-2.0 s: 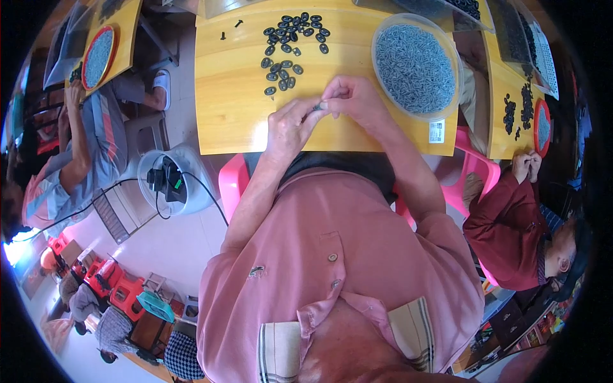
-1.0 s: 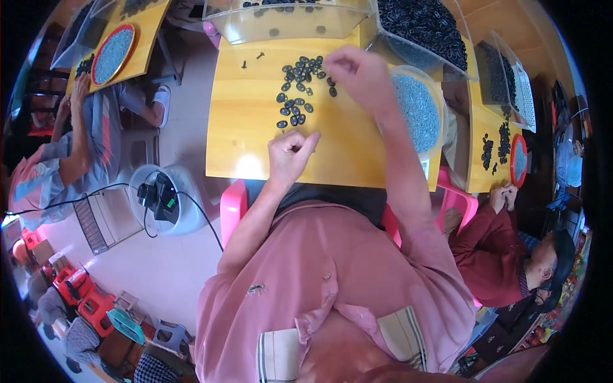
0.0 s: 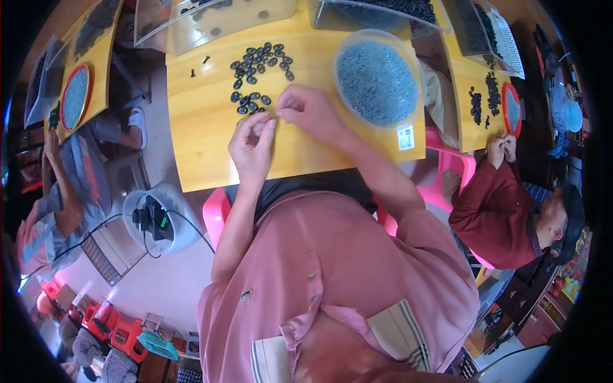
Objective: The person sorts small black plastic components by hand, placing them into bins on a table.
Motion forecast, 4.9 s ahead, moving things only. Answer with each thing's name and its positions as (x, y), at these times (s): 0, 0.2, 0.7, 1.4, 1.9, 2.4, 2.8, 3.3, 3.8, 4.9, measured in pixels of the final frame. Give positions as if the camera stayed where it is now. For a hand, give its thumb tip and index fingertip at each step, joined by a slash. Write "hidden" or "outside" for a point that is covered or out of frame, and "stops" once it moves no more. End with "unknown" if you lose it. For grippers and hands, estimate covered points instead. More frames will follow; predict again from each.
small black plastic plunger: hidden (265, 126) (264, 128) (272, 124) (278, 121) (287, 123) (289, 123) (288, 121) (288, 121) (281, 116)
left hand: (270, 124)/(266, 115) (245, 123)/(254, 126) (227, 125)/(243, 128) (268, 121)/(267, 118) (274, 126)/(273, 118) (282, 127)/(281, 120) (285, 128)/(285, 121) (284, 126)/(283, 120) (284, 125)/(283, 118) (278, 120)/(277, 111)
right hand: (282, 113)/(281, 108) (296, 110)/(296, 106) (270, 130)/(270, 124) (283, 129)/(282, 125) (287, 122)/(285, 116) (337, 109)/(334, 105) (394, 99)/(398, 90) (393, 96)/(394, 88) (393, 92)/(394, 90) (297, 113)/(295, 112)

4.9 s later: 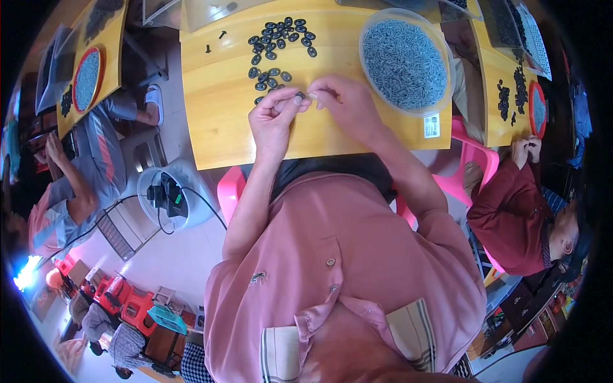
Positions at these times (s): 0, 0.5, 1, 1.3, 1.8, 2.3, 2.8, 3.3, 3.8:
black oval plastic shell: (312, 52) (312, 52) (312, 52) (312, 52) (312, 52) (312, 52) (312, 52) (316, 61) (313, 91)
right hand: (318, 92)/(315, 91) (317, 93)/(316, 92) (318, 92)/(313, 89) (318, 94)/(314, 90) (320, 92)/(317, 87) (319, 92)/(316, 87) (318, 64)/(322, 56) (320, 63)/(324, 55) (316, 94)/(320, 90)

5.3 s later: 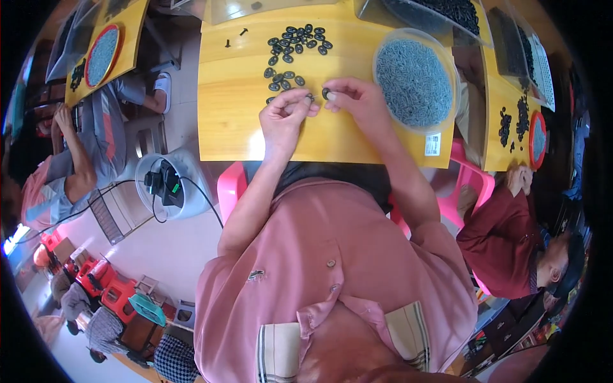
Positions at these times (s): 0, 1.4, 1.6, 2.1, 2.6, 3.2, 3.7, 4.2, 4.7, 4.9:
black oval plastic shell: (327, 93) (323, 96) (323, 97) (321, 98) (321, 99) (321, 100) (325, 109) (326, 110) stops
left hand: (307, 99)/(307, 92) (310, 102)/(311, 95) (310, 103)/(311, 96) (312, 103)/(313, 96) (313, 103)/(314, 96) (315, 103)/(315, 96) (327, 117)/(323, 101) (330, 117)/(324, 103) (335, 119)/(327, 107) (333, 120)/(324, 110)
right hand: (333, 96)/(326, 87) (331, 99)/(324, 91) (331, 100)/(324, 91) (330, 100)/(323, 92) (329, 100)/(323, 94) (329, 101)/(322, 94) (334, 103)/(328, 92) (332, 106)/(329, 109) (332, 109)/(331, 114) (331, 111)/(330, 115)

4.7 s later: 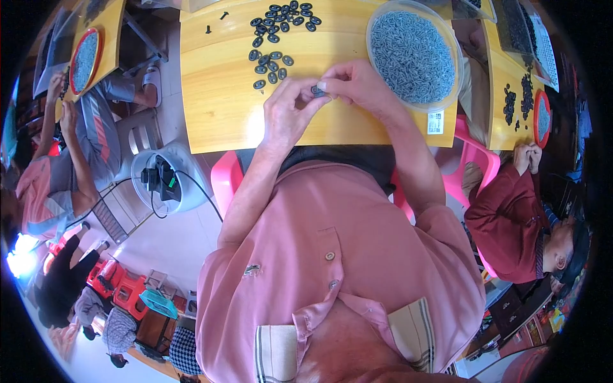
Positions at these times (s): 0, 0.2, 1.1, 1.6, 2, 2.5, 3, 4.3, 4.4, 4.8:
left hand: (328, 96)/(318, 84) (326, 97)/(316, 87) (322, 91)/(312, 86) (328, 97)/(307, 112) (327, 97)/(310, 109) (326, 97)/(313, 106) (311, 86)/(307, 86) (289, 86)/(289, 76) stops
right hand: (324, 86)/(323, 91) (323, 87)/(323, 92) (321, 51)/(327, 53) (306, 29)/(305, 5) (291, 47)/(287, 20) (297, 47)/(299, 43) (310, 57)/(310, 54) (427, 77)/(432, 72) (427, 76)/(431, 71) (432, 75)/(431, 73)

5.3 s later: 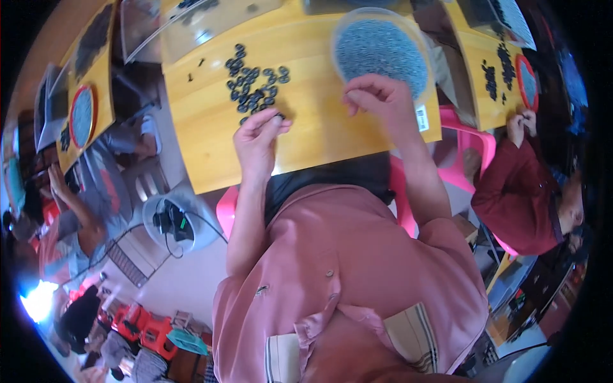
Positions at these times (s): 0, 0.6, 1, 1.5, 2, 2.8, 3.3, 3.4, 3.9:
small black plastic plunger: (280, 116) (281, 117) (282, 117) (282, 118) (265, 116) (280, 113) stops
black oval plastic shell: (273, 91) (273, 91) (273, 91) (273, 91) (275, 93) (286, 105) (284, 110) stops
left hand: (276, 119)/(275, 110) (278, 121)/(276, 110) (281, 121)/(279, 112) (281, 120)/(277, 112) (263, 120)/(258, 112) (276, 116)/(274, 108) stops
right hand: (353, 93)/(346, 90) (291, 109)/(288, 108) (291, 112)/(288, 112) (289, 112)/(290, 109) (284, 94)/(281, 88) (292, 104)/(288, 103) (291, 109)/(288, 108) stops

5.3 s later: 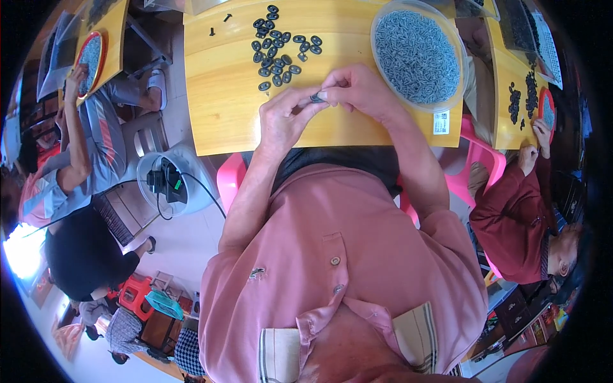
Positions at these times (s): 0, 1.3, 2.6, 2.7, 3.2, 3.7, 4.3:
left hand: (324, 104)/(319, 90) (267, 81)/(282, 93) (302, 92)/(300, 82) (300, 91)/(299, 80) (306, 90)/(305, 84) stops
right hand: (325, 95)/(325, 98) outside (313, 88)/(310, 87) (314, 92)/(310, 84) (347, 352)/(313, 369) (488, 95)/(487, 87) (445, 80)/(445, 71)

